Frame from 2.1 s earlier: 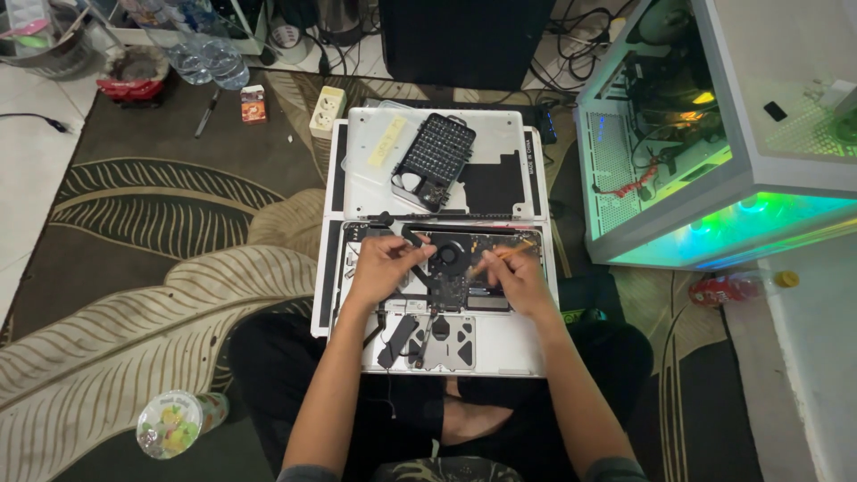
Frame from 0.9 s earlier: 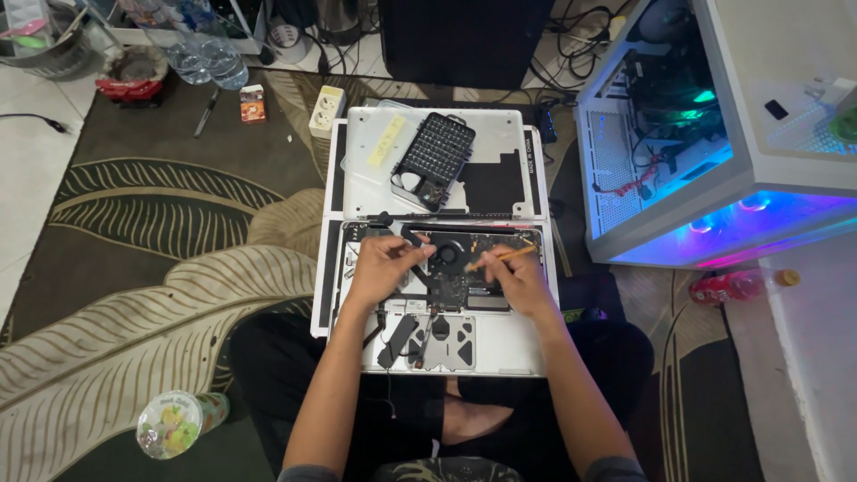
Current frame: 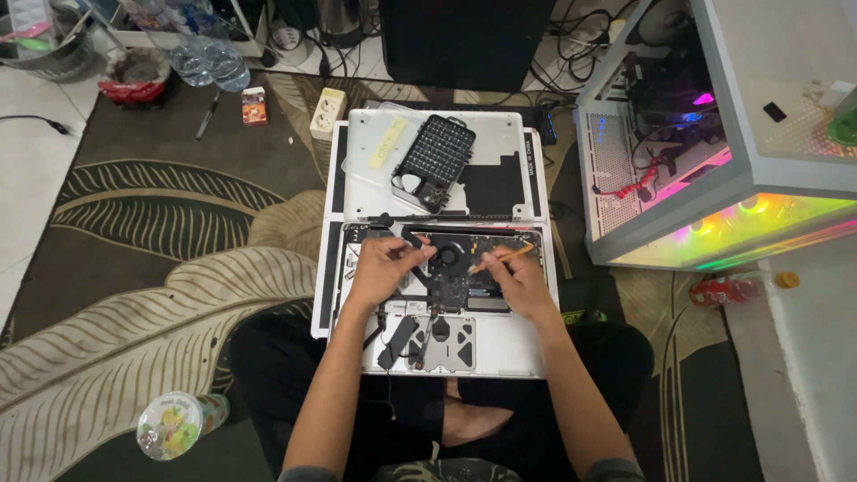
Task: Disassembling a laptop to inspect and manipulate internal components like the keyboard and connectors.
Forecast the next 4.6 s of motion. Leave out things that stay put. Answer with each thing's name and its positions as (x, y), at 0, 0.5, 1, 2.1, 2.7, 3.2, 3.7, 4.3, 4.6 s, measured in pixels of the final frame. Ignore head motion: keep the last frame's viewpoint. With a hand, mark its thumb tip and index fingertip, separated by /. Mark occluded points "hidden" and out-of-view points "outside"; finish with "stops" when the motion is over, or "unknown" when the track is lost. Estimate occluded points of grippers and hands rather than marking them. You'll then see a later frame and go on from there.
right hand: (486, 259)/(481, 272) (487, 258)/(483, 274) (476, 267)/(473, 268) (490, 256)/(480, 256) (477, 264)/(473, 264) (479, 261)/(474, 255) (481, 260)/(473, 266) (486, 260)/(477, 271) (485, 260)/(475, 263)

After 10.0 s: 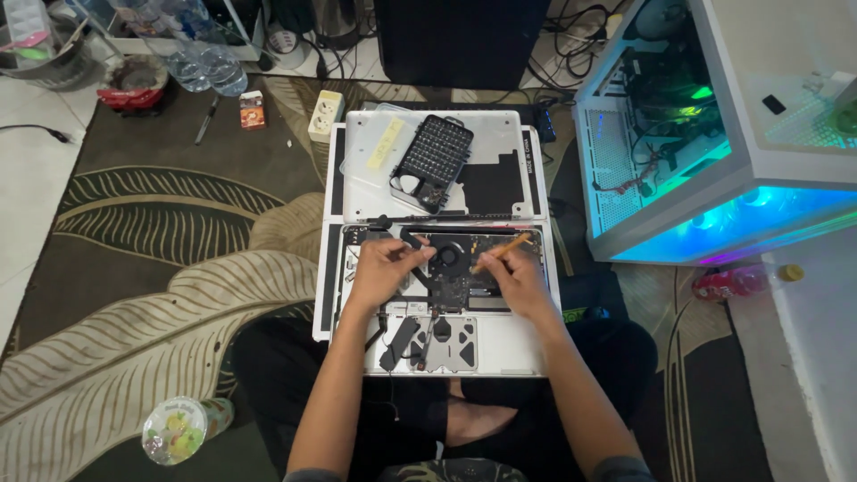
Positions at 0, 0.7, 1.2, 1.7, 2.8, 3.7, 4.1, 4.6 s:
right hand: (485, 258)/(478, 264) (473, 267)/(470, 267) (470, 268)/(470, 271) (480, 263)/(480, 269) stops

